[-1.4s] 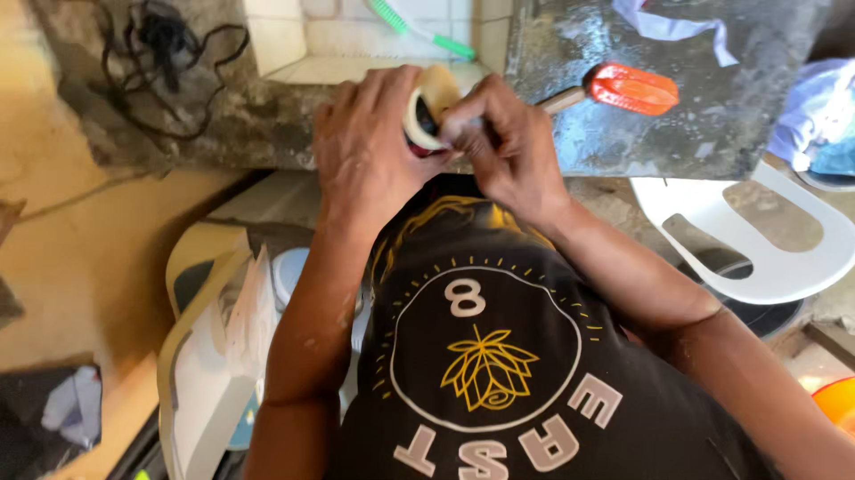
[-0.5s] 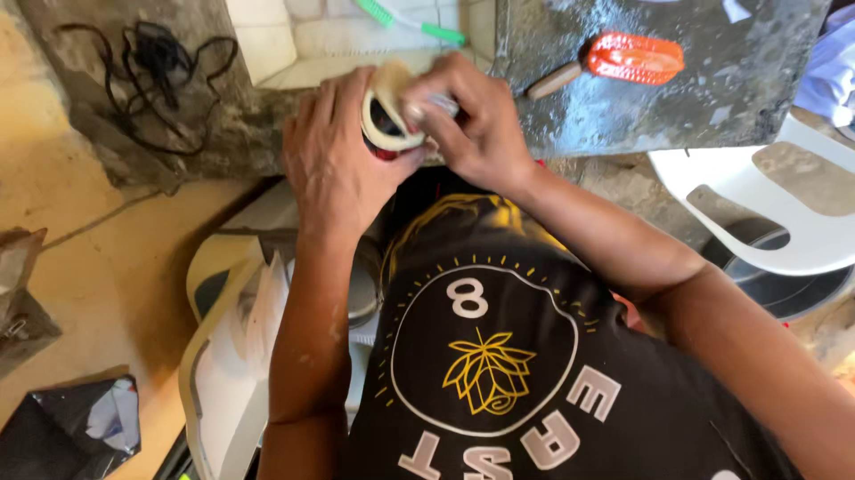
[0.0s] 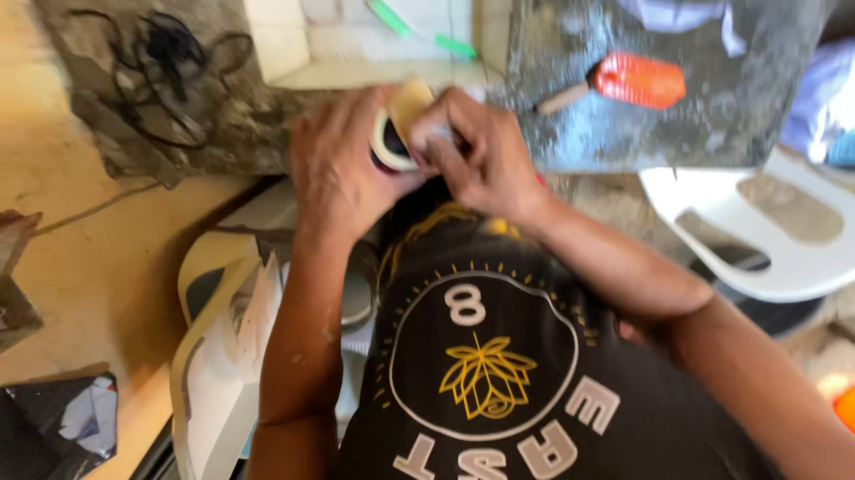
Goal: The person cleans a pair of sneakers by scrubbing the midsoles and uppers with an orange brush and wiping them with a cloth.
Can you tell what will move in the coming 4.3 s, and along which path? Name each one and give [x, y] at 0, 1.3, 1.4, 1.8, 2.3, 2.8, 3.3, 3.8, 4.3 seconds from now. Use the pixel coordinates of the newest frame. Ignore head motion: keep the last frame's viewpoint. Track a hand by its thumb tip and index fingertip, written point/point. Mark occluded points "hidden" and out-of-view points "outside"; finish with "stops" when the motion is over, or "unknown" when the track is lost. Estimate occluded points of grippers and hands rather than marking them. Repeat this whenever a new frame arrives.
black and red sneaker with cream sole: [399, 127] [378, 141] [386, 138] [357, 95] [352, 103] [385, 130] [401, 139] [407, 152] [412, 157]
small red and white scrap of scrubbing material: [433, 141] [405, 121] [405, 85] [417, 113] [403, 116] [411, 127] [419, 138] [424, 126] [428, 115]
left hand: [435, 169]/[384, 85] [415, 175]/[370, 97] [417, 174]/[368, 96] [392, 142]/[342, 68] [396, 148]/[345, 74] [419, 164]/[367, 89] [427, 176]/[381, 95] [434, 189]/[389, 124] [438, 192]/[394, 138]
right hand: [432, 109]/[433, 119] [393, 107]/[400, 116] [392, 94]/[399, 101] [388, 107]/[394, 105] [374, 106]/[389, 100] [383, 94]/[392, 90] [412, 112]/[419, 117] [403, 96]/[413, 101] [426, 130]/[436, 132]

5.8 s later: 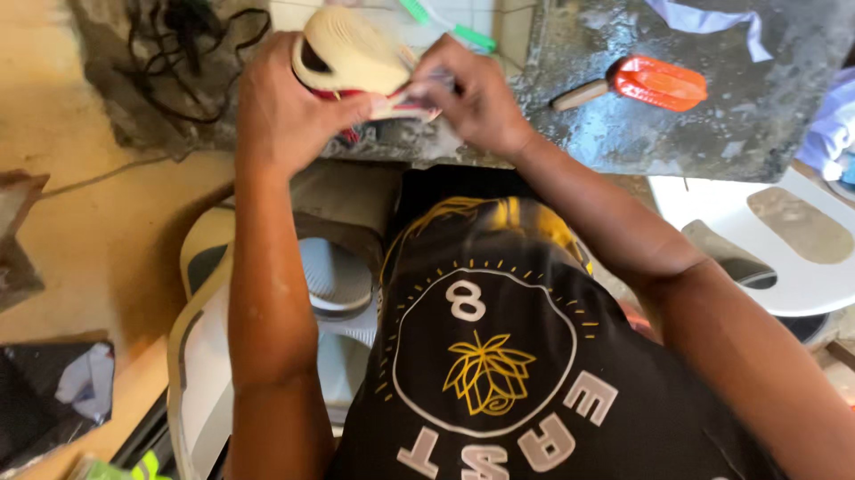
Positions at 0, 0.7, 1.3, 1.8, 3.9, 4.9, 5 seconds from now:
black and red sneaker with cream sole: [355, 69] [334, 70] [330, 86] [295, 88] [379, 88] [361, 93] [351, 89]
orange scrub brush: [659, 83] [659, 83] [659, 83] [659, 83] hidden outside outside
small red and white scrap of scrubbing material: [425, 88] [355, 50] [298, 20] [541, 72] hidden hidden [566, 33]
left hand: [373, 97]/[326, 34] [320, 77]/[300, 43] [331, 96]/[303, 59] [319, 129]/[251, 74] [352, 74]/[359, 65] [344, 130]/[349, 127] [347, 159]/[335, 154]
right hand: [407, 68]/[416, 67] [410, 13]/[396, 16] [295, 38]/[300, 44] [534, 57]/[538, 59] unknown

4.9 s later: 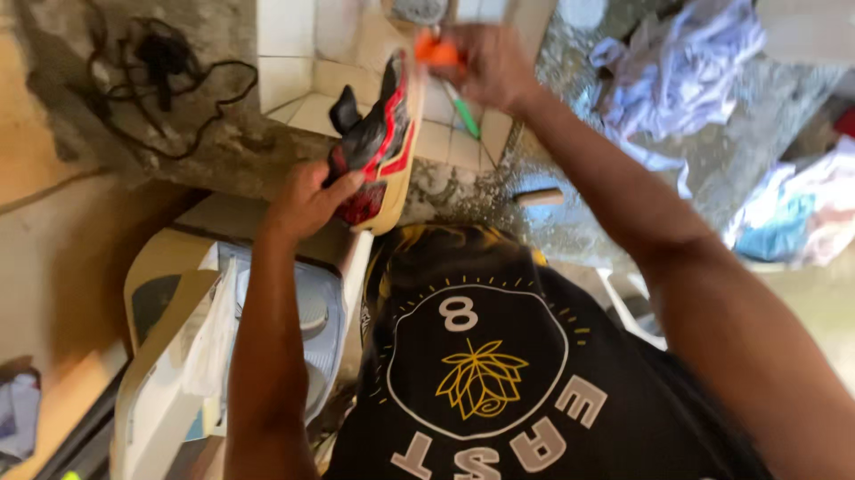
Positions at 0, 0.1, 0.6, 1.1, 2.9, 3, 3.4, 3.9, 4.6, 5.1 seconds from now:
black and red sneaker with cream sole: [378, 149] [368, 144] [377, 144] [357, 133] [334, 187] [330, 191] [327, 185] [305, 183] [323, 138] [407, 137]
orange scrub brush: [438, 53] [438, 51] [438, 42] [437, 33] hidden hidden [422, 82] [366, 78] [458, 77] [633, 157]
left hand: [360, 181]/[360, 177] [358, 207]/[342, 200] [313, 152]/[363, 166] [273, 138]/[340, 116] [413, 200]/[375, 159] [413, 195]/[372, 151] [404, 187]/[370, 149] [390, 189]/[365, 170] [309, 203]/[311, 178] [353, 139]/[402, 109]
right hand: [427, 74]/[427, 63] [425, 29]/[428, 29] [407, 40]/[411, 34] [403, 82]/[404, 76] unknown

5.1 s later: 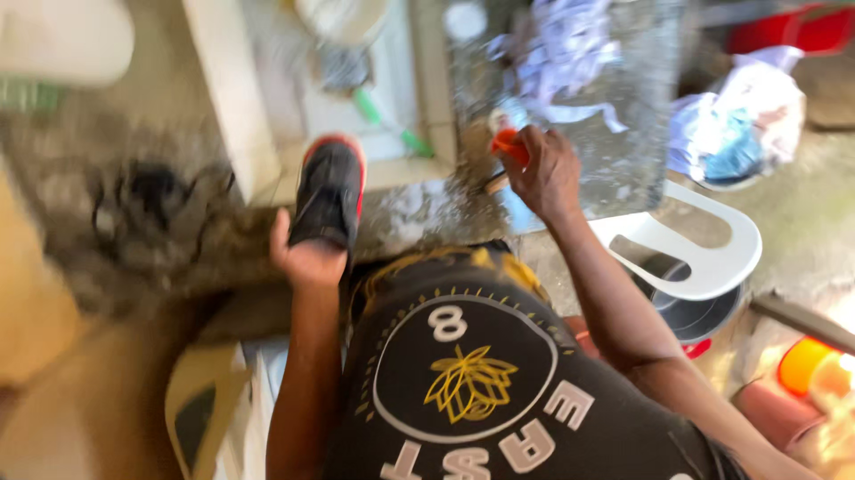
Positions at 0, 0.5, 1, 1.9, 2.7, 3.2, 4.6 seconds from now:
black and red sneaker with cream sole: [329, 197] [346, 192] [324, 186] [339, 198] [348, 207] [350, 208] [345, 202]
orange scrub brush: [509, 147] [540, 154] stops
crumpled lavender cloth: [561, 56] [561, 56] [561, 56] [561, 56] [569, 77] [580, 93] [580, 93]
small round white lid: hidden outside outside outside outside outside [452, 98]
left hand: [281, 212]/[318, 177] [285, 186]/[343, 173] [272, 171]/[318, 163] [302, 193]/[328, 175] [314, 203]/[336, 187] [317, 204]/[336, 188] [309, 207]/[334, 180]
right hand: [503, 155]/[517, 148] [544, 120]/[560, 107] outside outside [547, 99]/[552, 75] outside outside

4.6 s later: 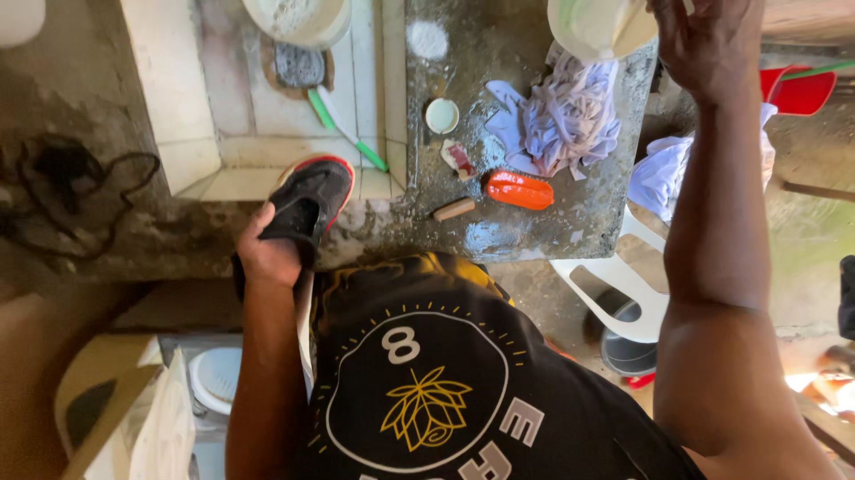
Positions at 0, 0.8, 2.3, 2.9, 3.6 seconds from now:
large white plastic jug: [604, 24] [496, 81] [458, 89] [448, 90] [442, 89]
left hand: [265, 210]/[297, 180] [269, 198]/[292, 177] [292, 199]/[306, 175] stops
right hand: outside [497, 81]/[497, 68] [464, 92]/[477, 82] [459, 88]/[477, 74] [463, 91]/[478, 74]

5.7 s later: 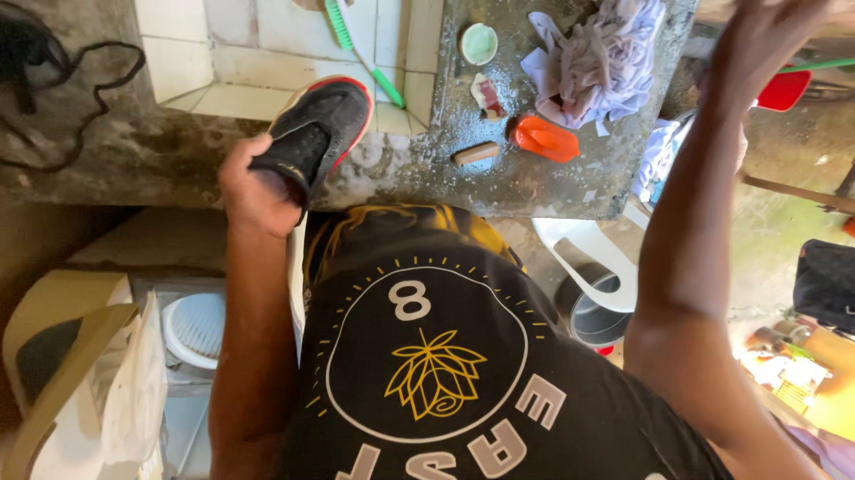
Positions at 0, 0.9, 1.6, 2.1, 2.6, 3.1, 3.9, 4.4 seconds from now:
black and red sneaker with cream sole: [315, 136] [307, 124] [298, 123] [289, 107] stops
orange scrub brush: [545, 139] [510, 102] [529, 83] stops
left hand: [260, 134]/[299, 112] [241, 109]/[303, 94] [233, 95]/[282, 81] [221, 87]/[274, 77] [223, 83]/[275, 75] [218, 83]/[269, 74] [227, 88]/[270, 79] [228, 83]/[270, 73]

